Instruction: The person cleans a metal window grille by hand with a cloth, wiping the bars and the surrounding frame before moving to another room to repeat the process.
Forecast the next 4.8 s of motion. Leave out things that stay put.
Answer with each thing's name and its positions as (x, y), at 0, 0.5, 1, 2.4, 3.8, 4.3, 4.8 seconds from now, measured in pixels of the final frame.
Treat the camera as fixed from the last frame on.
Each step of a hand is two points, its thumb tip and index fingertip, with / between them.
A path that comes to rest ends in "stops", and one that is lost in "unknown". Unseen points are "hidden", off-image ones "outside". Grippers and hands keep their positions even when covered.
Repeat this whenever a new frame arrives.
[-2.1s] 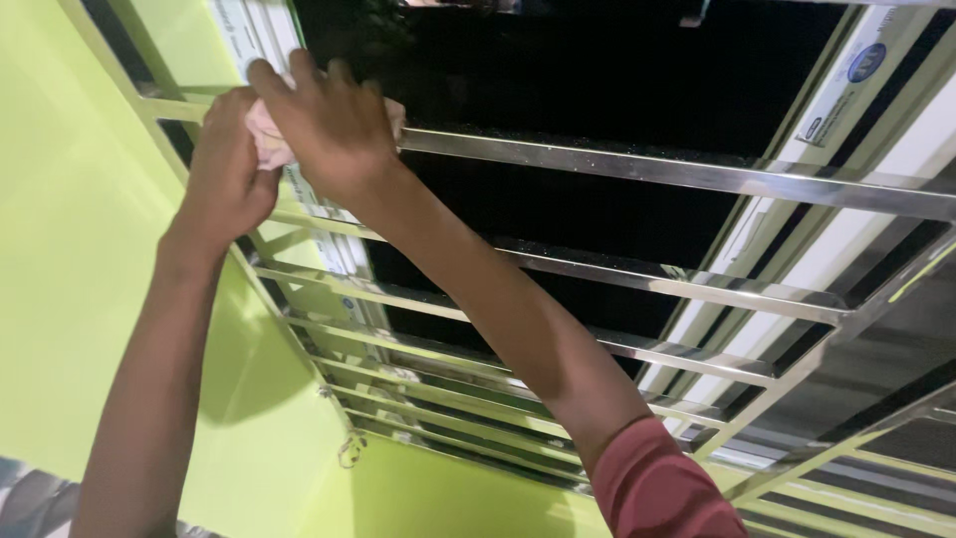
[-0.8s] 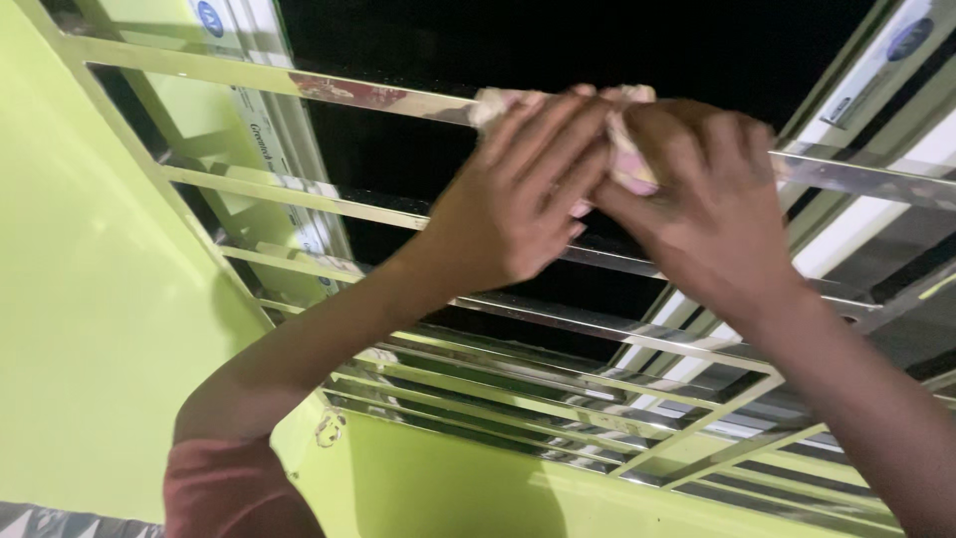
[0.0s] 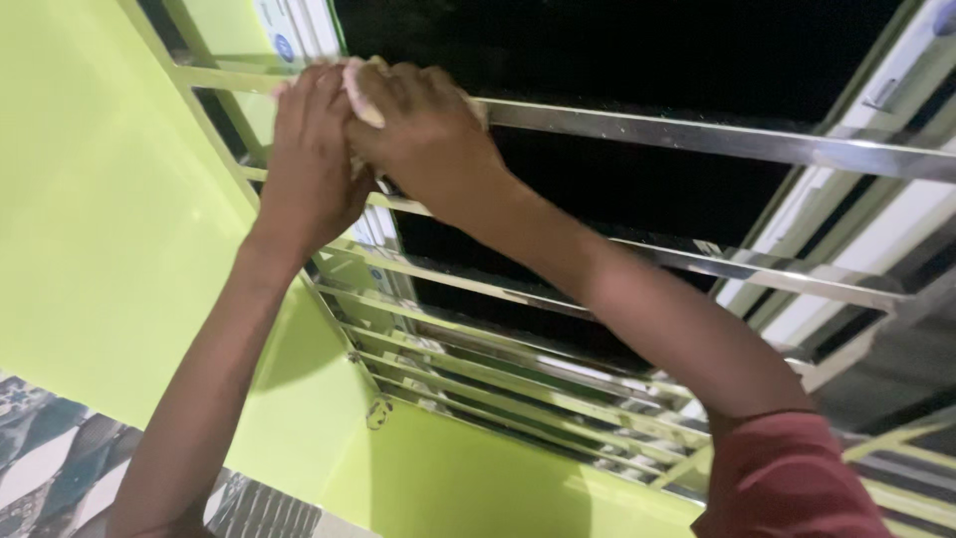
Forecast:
pale pink cleaning cloth: (363, 99) (669, 153) outside outside hidden hidden outside
left hand: (375, 166)/(350, 74) (631, 216)/(648, 145) (916, 127)/outside (354, 4)/outside outside unknown
right hand: (386, 131)/(370, 111) (680, 219)/(664, 192) outside outside outside unknown

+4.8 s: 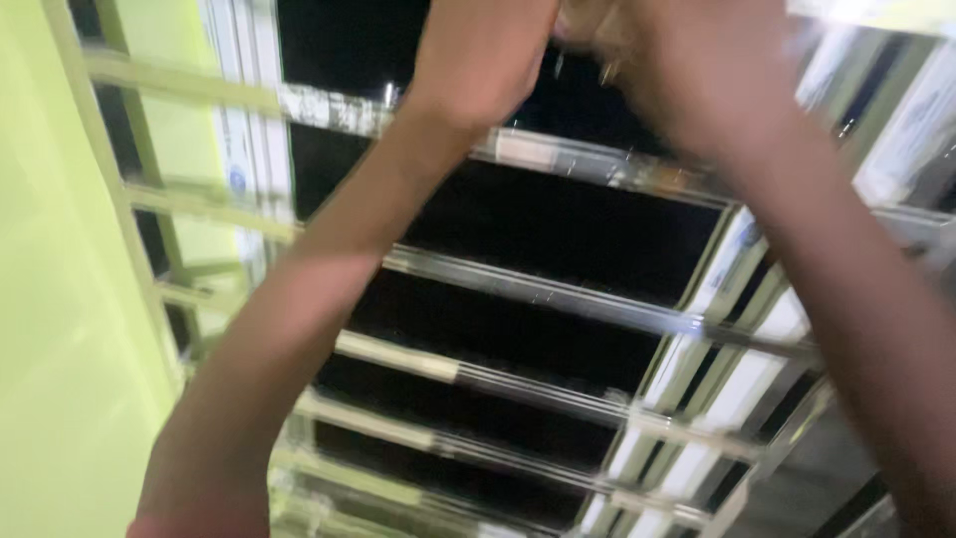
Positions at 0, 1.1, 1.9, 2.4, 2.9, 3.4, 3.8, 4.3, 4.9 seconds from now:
pale pink cleaning cloth: (580, 21) (817, 43) outside outside (138, 30) (121, 163) (173, 268) (211, 385) (251, 526)
right hand: (638, 57)/(652, 11) (783, 117)/(835, 18) (385, 2)/outside outside (153, 51)/(144, 37) (162, 217)/(137, 162) (151, 327)/(174, 278) (190, 427)/(206, 385) outside/(238, 514)

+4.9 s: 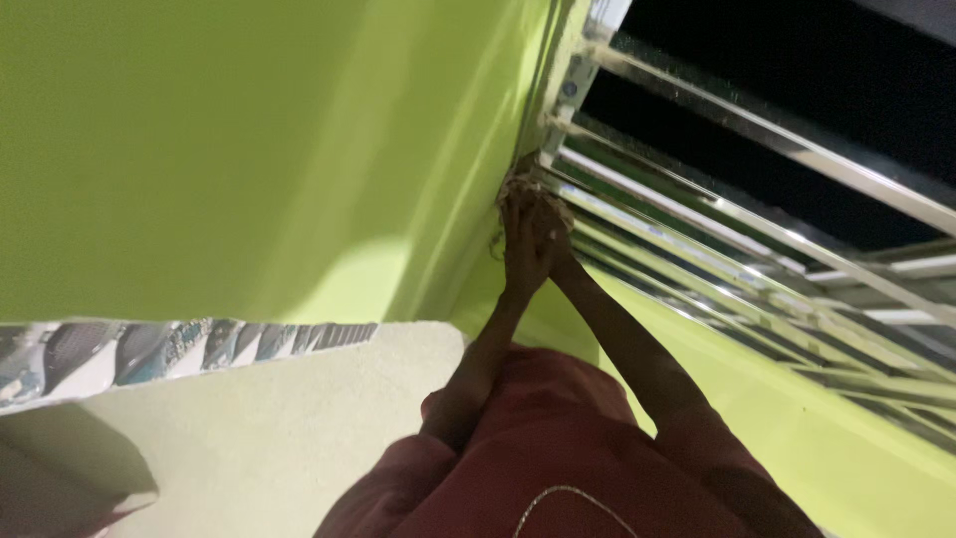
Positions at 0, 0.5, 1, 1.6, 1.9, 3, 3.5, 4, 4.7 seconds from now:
pale pink cleaning cloth: (533, 202) (529, 301) (524, 242) (516, 215) (522, 233) (582, 322) (675, 357) (856, 444) outside
left hand: (552, 231)/(535, 199) (523, 282)/(519, 259) (518, 247)/(508, 224) (518, 209)/(497, 189) (530, 217)/(515, 200) (574, 325)/(572, 311) (660, 360)/(651, 339) (853, 461)/(872, 428) outside
right hand: (519, 220)/(518, 188) (534, 311)/(532, 278) (528, 256)/(549, 223) (524, 227)/(532, 200) (514, 225)/(524, 207) (592, 347)/(605, 329) (696, 387)/(722, 363) (839, 450)/(870, 433) outside

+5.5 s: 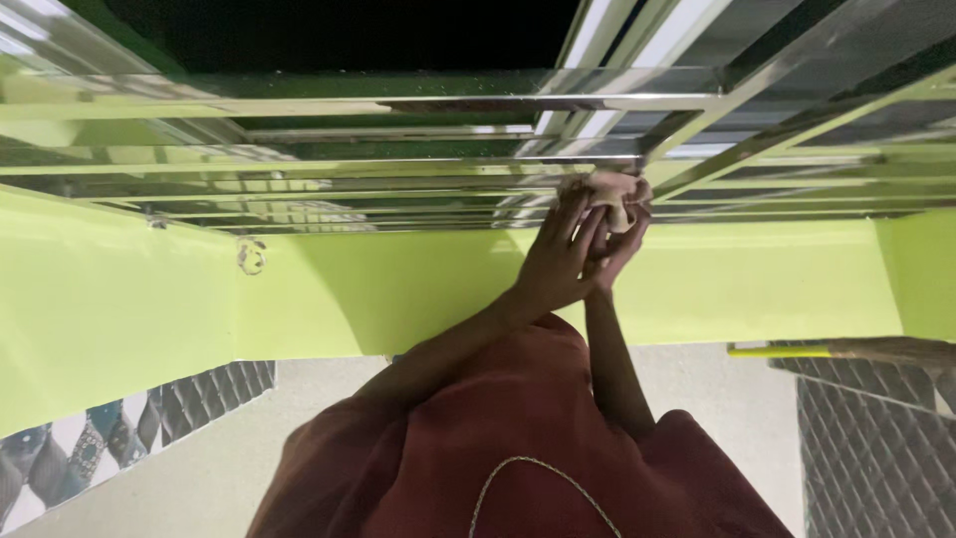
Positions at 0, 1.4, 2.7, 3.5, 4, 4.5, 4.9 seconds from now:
pale pink cleaning cloth: (609, 196) (613, 189) (583, 213) (588, 215) (587, 217) (586, 220) (532, 269)
left hand: (606, 260)/(597, 204) (605, 246)/(587, 184) (570, 259)/(568, 217) (569, 260)/(569, 224) (568, 261)/(571, 226) (565, 263)/(567, 224) (517, 295)/(517, 262)
right hand: (617, 209)/(636, 195) (606, 197)/(631, 186) (577, 229)/(602, 207) (580, 231)/(603, 205) (580, 230)/(604, 206) (580, 232)/(602, 207) (540, 265)/(546, 242)

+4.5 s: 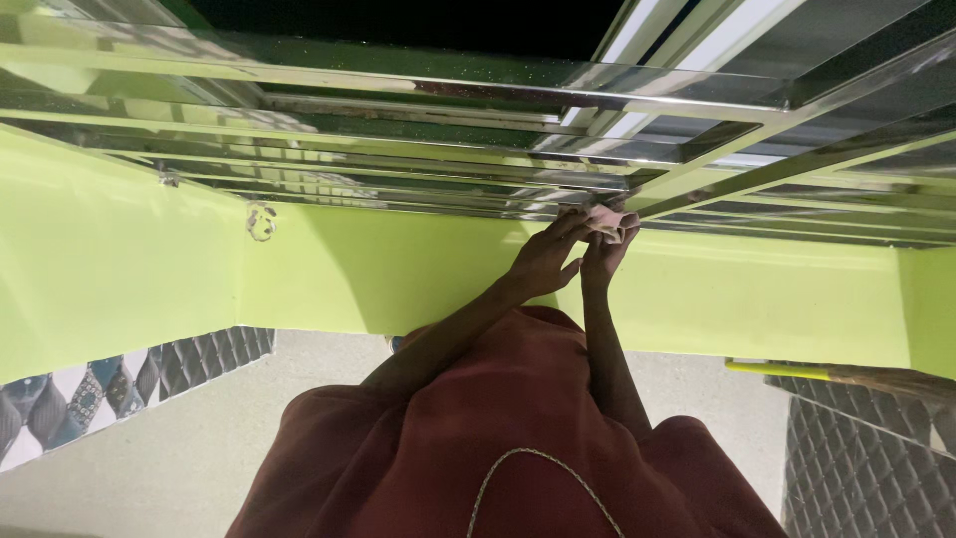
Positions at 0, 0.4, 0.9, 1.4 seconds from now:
pale pink cleaning cloth: (606, 223) (545, 266) (565, 255) (592, 288)
left hand: (580, 265)/(587, 226) (527, 292)/(530, 258) (559, 282)/(554, 225) (577, 311)/(583, 238)
right hand: (598, 234)/(623, 211) (553, 263)/(561, 240) (566, 269)/(604, 225) (585, 323)/(611, 252)

